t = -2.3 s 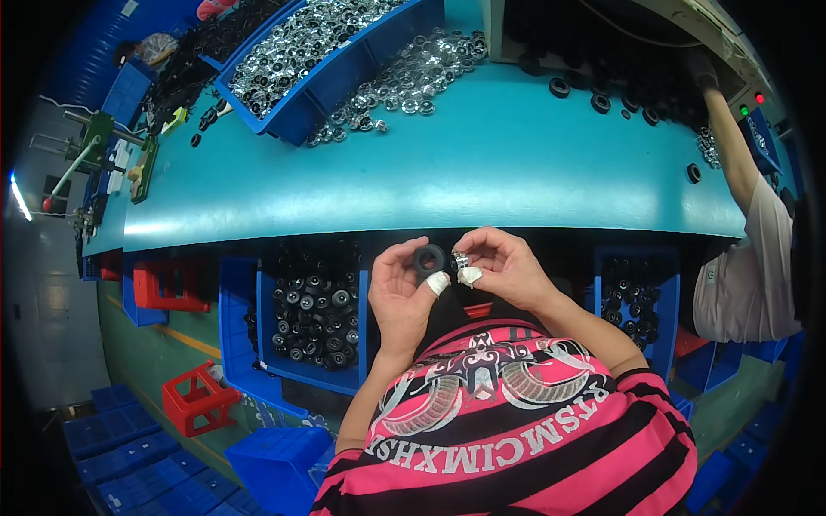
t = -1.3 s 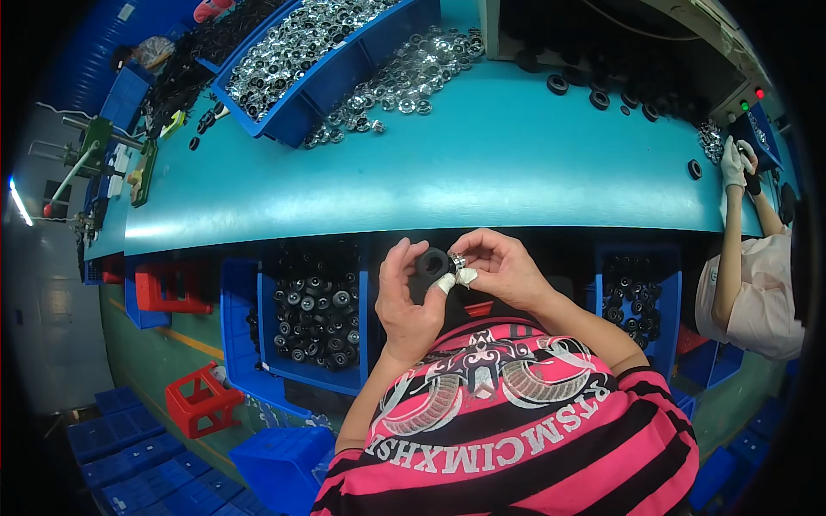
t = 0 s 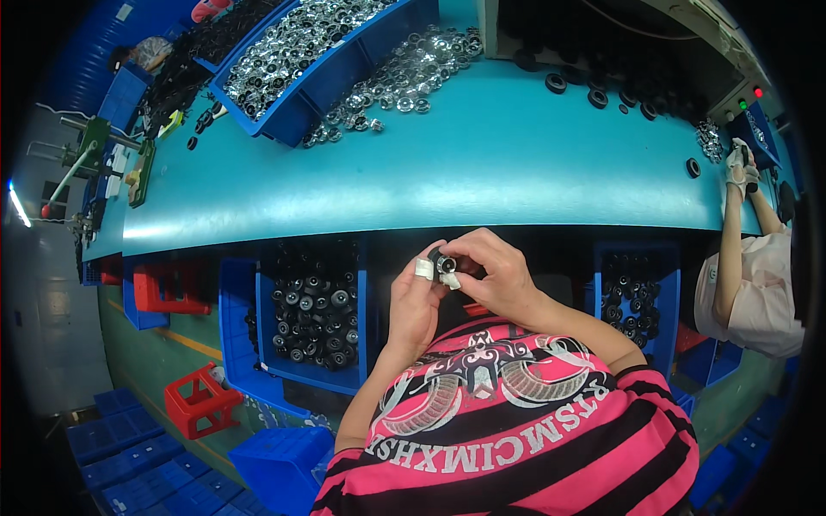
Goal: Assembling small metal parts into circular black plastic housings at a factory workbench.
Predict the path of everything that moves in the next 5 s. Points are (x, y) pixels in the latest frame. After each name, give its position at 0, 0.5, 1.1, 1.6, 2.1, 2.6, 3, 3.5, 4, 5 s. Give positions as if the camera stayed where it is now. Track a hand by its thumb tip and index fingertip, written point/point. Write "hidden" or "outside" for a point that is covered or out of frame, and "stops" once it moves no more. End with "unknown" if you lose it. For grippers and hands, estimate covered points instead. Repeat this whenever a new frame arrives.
black rubber ring housing: (440, 263) (425, 265) (434, 255) (435, 258) (418, 261) hidden hidden hidden hidden hidden
chrome metal hub: (447, 264) (424, 266) (434, 257) (435, 261) (417, 263) hidden hidden hidden hidden hidden
black rubber ring housing: (555, 83) (555, 83) (555, 83) (555, 83) (555, 83) (541, 79) (405, 249) (395, 274) (406, 265) (436, 269)
chrome metal hub: (422, 106) (422, 106) (422, 106) (422, 106) (422, 106) (422, 106) (422, 106) (427, 113) (463, 216) (455, 267)
left hand: (426, 261)/(442, 245) (421, 264)/(426, 249) (427, 258)/(435, 239) (439, 264)/(435, 241) (414, 279)/(404, 249) (323, 306)/(311, 286) (386, 252)/(412, 226) (365, 263)/(412, 244) (399, 263)/(418, 234) (449, 285)/(437, 248)
right hand: (456, 273)/(444, 250) (454, 278)/(445, 254) (455, 268)/(447, 249) (452, 266)/(446, 251) (466, 246)/(460, 234) (526, 96)/(528, 77) (418, 254)/(401, 226) (426, 125)/(423, 110) (466, 228)/(456, 207) (459, 281)/(453, 258)

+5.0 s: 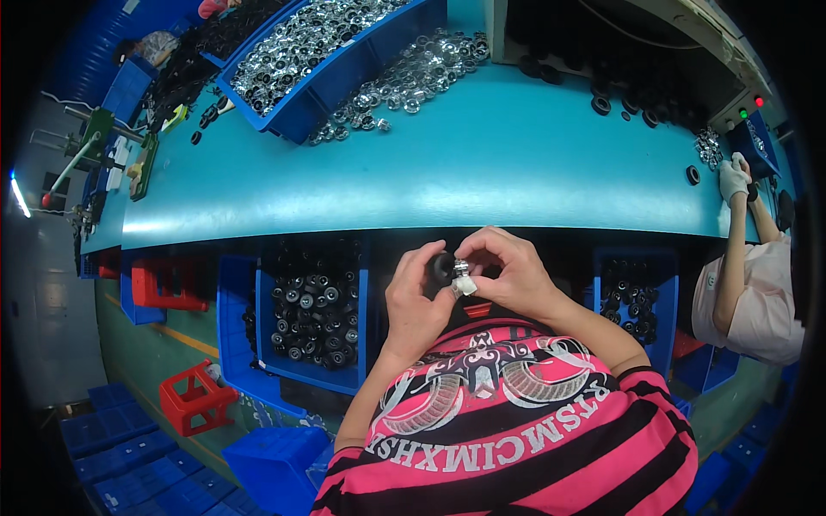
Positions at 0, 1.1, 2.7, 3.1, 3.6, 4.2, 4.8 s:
black rubber ring housing: (441, 268) (442, 261) (422, 288) (422, 309) (433, 299) (440, 279) (425, 274)
chrome metal hub: (461, 267) (441, 265) (427, 287) (426, 303) (437, 296) (432, 286) (427, 276)
left hand: (453, 286)/(443, 248) (444, 268)/(442, 245) (427, 283)/(433, 269) (432, 315)/(425, 281) (436, 313)/(433, 283) (439, 297)/(436, 270) (433, 293)/(427, 262)
right hand: (463, 282)/(458, 259) (459, 282)/(454, 247) (444, 299)/(435, 277) (437, 307)/(427, 290) (445, 301)/(440, 292) (441, 290)/(443, 283) (439, 279)/(430, 276)

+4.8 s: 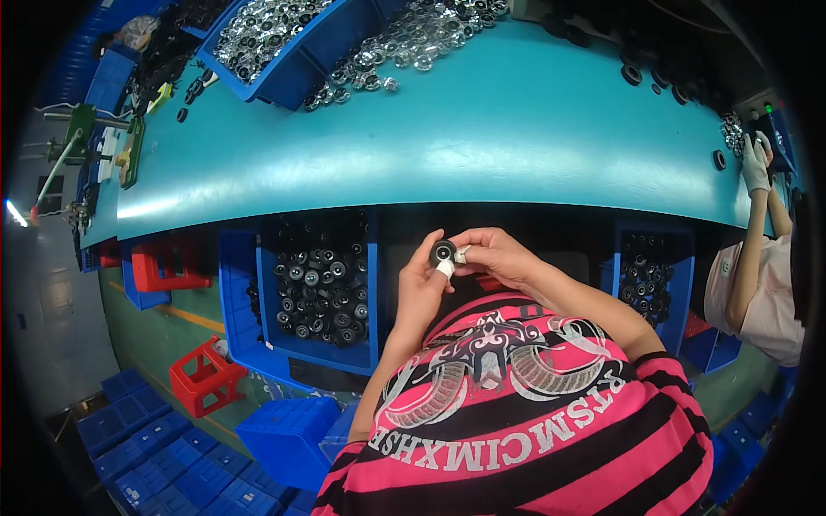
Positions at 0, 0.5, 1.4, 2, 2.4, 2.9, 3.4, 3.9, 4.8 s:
black rubber ring housing: (443, 252) (438, 266) (400, 292) (367, 286) hidden hidden hidden hidden hidden
chrome metal hub: (443, 252) (438, 267) (400, 292) (367, 286) hidden hidden hidden hidden hidden
blue open-front plastic bin: (318, 290) (318, 290) (318, 290) (318, 290) (318, 290) (327, 293) (275, 339) (203, 347) (219, 372)
left hand: (450, 269)/(442, 235) (441, 275)/(436, 247) (414, 308)/(391, 279) (381, 299)/(360, 280) (313, 349)/(297, 356) (321, 336)/(312, 333) (254, 409)/(252, 404) (204, 341)/(206, 352) (214, 384)/(223, 397)
right hand: (456, 255)/(446, 250) (452, 269)/(442, 263) (420, 289)/(411, 289) (422, 286)/(415, 287) (430, 288)/(422, 287) (390, 264)/(393, 254) (330, 318)/(323, 311) (440, 296)/(418, 270) (509, 282)/(499, 261)

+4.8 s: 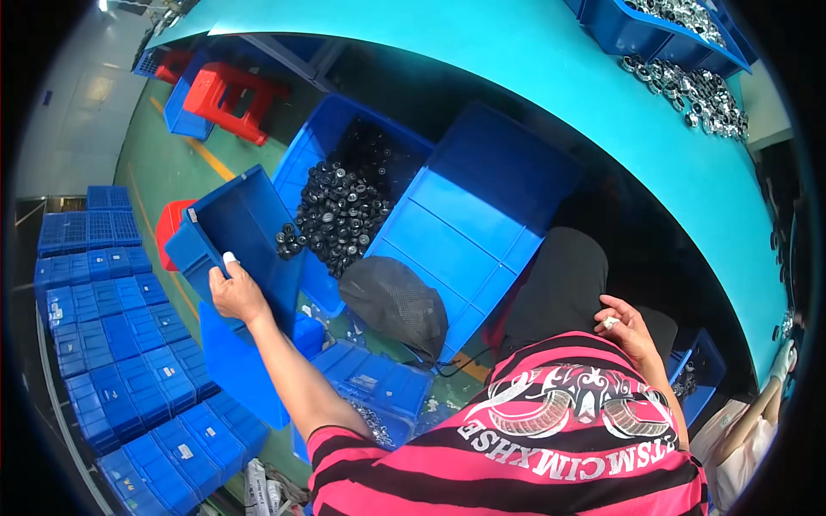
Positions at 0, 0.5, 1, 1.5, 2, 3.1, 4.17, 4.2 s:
blue open-front plastic bin: (240, 248) (215, 251) (214, 241) (351, 207) (415, 227) (480, 241) stops
black rubber ring housing: hidden hidden hidden hidden hidden (736, 188) (661, 259) (661, 259)
left hand: (226, 259)/(228, 279) (203, 253)/(202, 269) (167, 273)/(180, 301) (240, 266)/(252, 265) (352, 265)/(359, 257) (685, 259)/(689, 229) (650, 231)/(672, 250) (648, 228)/(672, 250)
right hand: (608, 326)/(604, 302) (604, 323)/(599, 297) (603, 322)/(598, 298) (594, 322)/(588, 298) (588, 324)/(584, 301) (733, 201)/(746, 178) (716, 147)/(720, 132) (716, 152)/(721, 136)

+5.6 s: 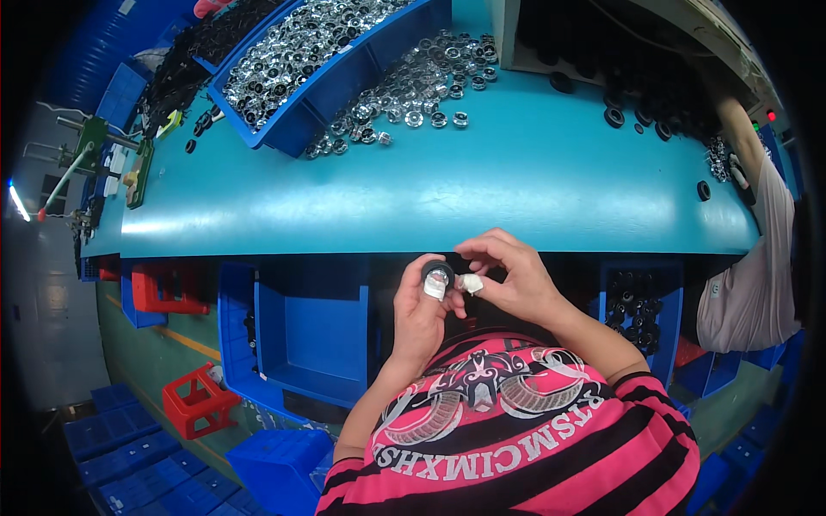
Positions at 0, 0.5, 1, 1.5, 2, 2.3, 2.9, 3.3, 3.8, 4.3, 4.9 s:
black rubber ring housing: (438, 275) (440, 273) (446, 267) (451, 272) (439, 272) (332, 311) (292, 356) stops
chrome metal hub: (438, 276) (440, 276) (446, 269) (451, 273) (439, 272) (332, 310) (292, 356) stops
black rubber ring housing: (561, 83) (561, 83) (561, 83) (561, 83) (561, 83) (539, 110) (464, 202) (422, 272) stops
chrome metal hub: (461, 120) (461, 120) (461, 120) (461, 120) (461, 120) (461, 120) (461, 120) (461, 120) (477, 147) (449, 272) (455, 274)
left hand: (436, 276)/(441, 258) (441, 275)/(443, 260) (434, 275)/(448, 255) (449, 280)/(448, 255) (450, 287)/(431, 250) (335, 324)/(311, 303) (420, 287)/(425, 250) (438, 288)/(419, 244) (442, 291)/(425, 255) (446, 290)/(430, 254) (394, 271)/(427, 263)
right hand: (465, 283)/(457, 255) (461, 286)/(452, 267) (467, 277)/(456, 260) (457, 276)/(458, 261) (474, 234)/(461, 224) (529, 105)/(529, 84) (469, 216)/(447, 169) (458, 145)/(448, 115) (481, 157)/(473, 142) (459, 287)/(443, 265) (459, 288)/(452, 266)

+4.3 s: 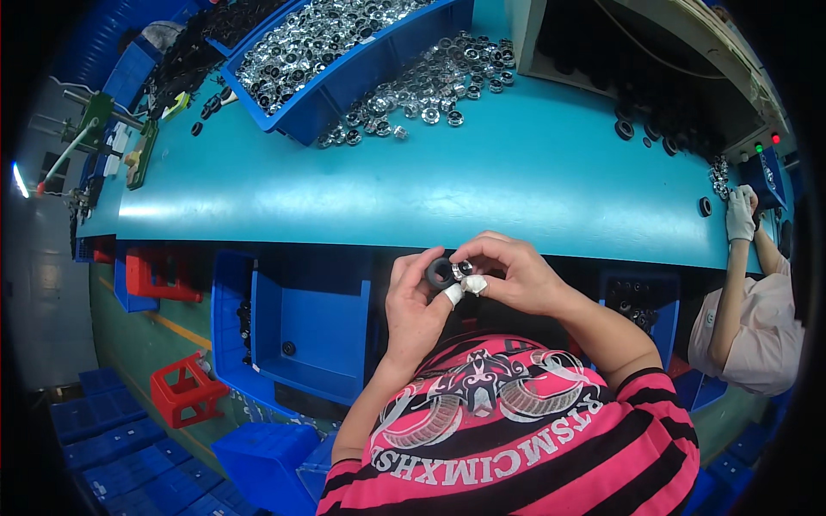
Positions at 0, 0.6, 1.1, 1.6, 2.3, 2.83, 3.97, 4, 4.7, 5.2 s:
black rubber ring housing: (441, 273) (436, 272) (443, 275) (451, 277) (454, 277) (446, 280) (448, 272) (448, 271) (468, 274) (468, 274)
chrome metal hub: (462, 270) (468, 273) (467, 270) (470, 269) (455, 282) (444, 282) (448, 274) (448, 274) (469, 274) (469, 276)
left hand: (456, 288)/(443, 251) (404, 266)/(437, 260) (411, 269)/(437, 256) (419, 272)/(444, 260) (452, 281)/(450, 259) (446, 282)/(445, 263) (449, 273)/(448, 251) (449, 273)/(448, 249) (468, 288)/(458, 249) (471, 294)/(457, 248)
right hand: (471, 286)/(457, 262) (471, 287)/(464, 264) (471, 285)/(465, 263) (477, 282)/(469, 259) (470, 293)/(459, 274) (461, 301)/(455, 277) (466, 285)/(454, 266) stops

